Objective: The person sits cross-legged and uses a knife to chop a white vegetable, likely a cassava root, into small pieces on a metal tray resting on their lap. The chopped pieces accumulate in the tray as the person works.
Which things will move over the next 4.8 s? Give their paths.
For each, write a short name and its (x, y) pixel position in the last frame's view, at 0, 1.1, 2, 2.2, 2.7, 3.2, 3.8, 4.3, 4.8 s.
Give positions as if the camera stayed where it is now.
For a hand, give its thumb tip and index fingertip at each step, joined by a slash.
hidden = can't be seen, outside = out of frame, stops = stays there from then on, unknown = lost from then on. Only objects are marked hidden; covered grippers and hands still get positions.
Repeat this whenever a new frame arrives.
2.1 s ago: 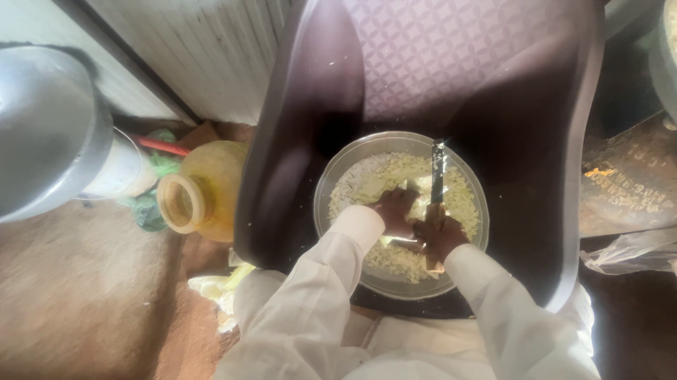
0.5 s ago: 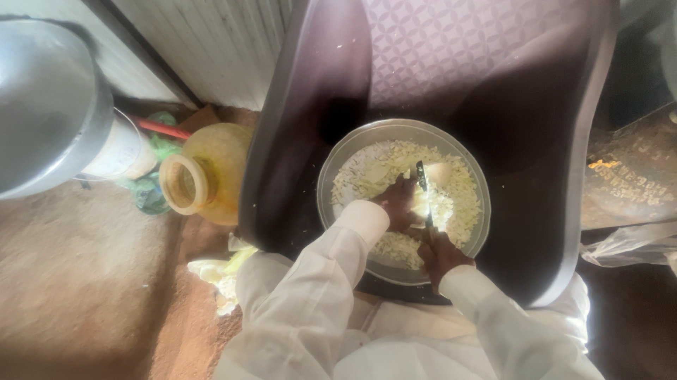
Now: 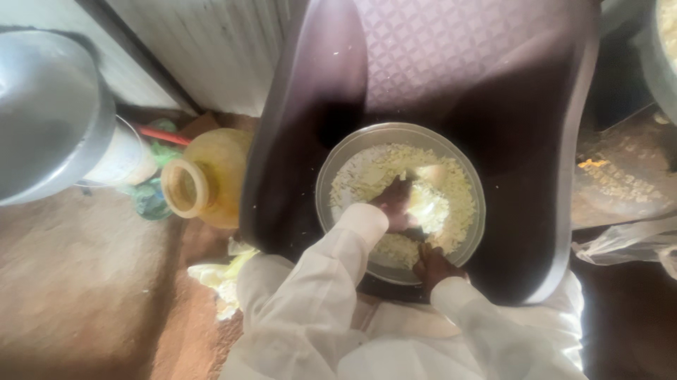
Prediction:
kitchen knife with wooden handle: (420, 239) (428, 227) (420, 223) (421, 238) (439, 250) (431, 230) (423, 216) (423, 227) (439, 241)
right hand: (417, 266)/(423, 251) (423, 262)/(431, 257) (415, 254)/(430, 245) (416, 263)/(428, 251) (437, 281)/(445, 272) (425, 268)/(434, 268) (416, 246)/(430, 239) (420, 251)/(431, 242) (439, 275)/(443, 266)

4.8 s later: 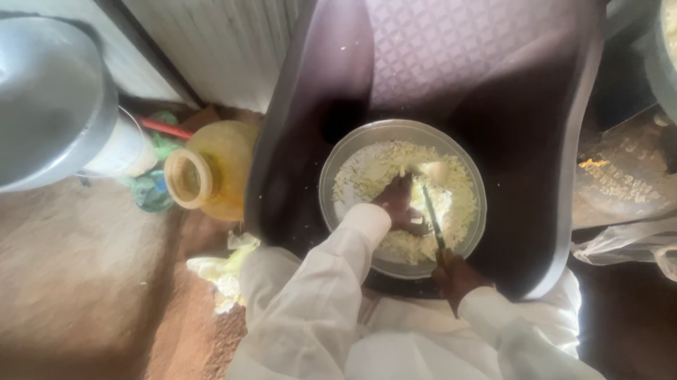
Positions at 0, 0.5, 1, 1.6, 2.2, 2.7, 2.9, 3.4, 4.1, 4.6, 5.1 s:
kitchen knife with wooden handle: (439, 239) (428, 224) (419, 212) (422, 208) (423, 209) (423, 211) (424, 209) (428, 223) (435, 245) (425, 225) (441, 245)
left hand: (420, 220)/(410, 173) (415, 215)/(408, 174) (419, 215)/(407, 175) (415, 213)/(409, 179) (417, 214)/(406, 177) (408, 214)/(405, 175) (409, 216)/(403, 175) (424, 222)/(413, 181) (405, 215)/(400, 181) (401, 217)/(403, 181) (405, 217)/(403, 187)
right hand: (438, 272)/(442, 263) (422, 257)/(434, 257) (414, 242)/(430, 234) (415, 240)/(432, 231) (414, 239)/(428, 232) (414, 240)/(423, 220) (411, 231)/(421, 217) (416, 261)/(419, 243) (432, 269)/(441, 264) (418, 249)/(432, 241) (439, 276)/(445, 264)

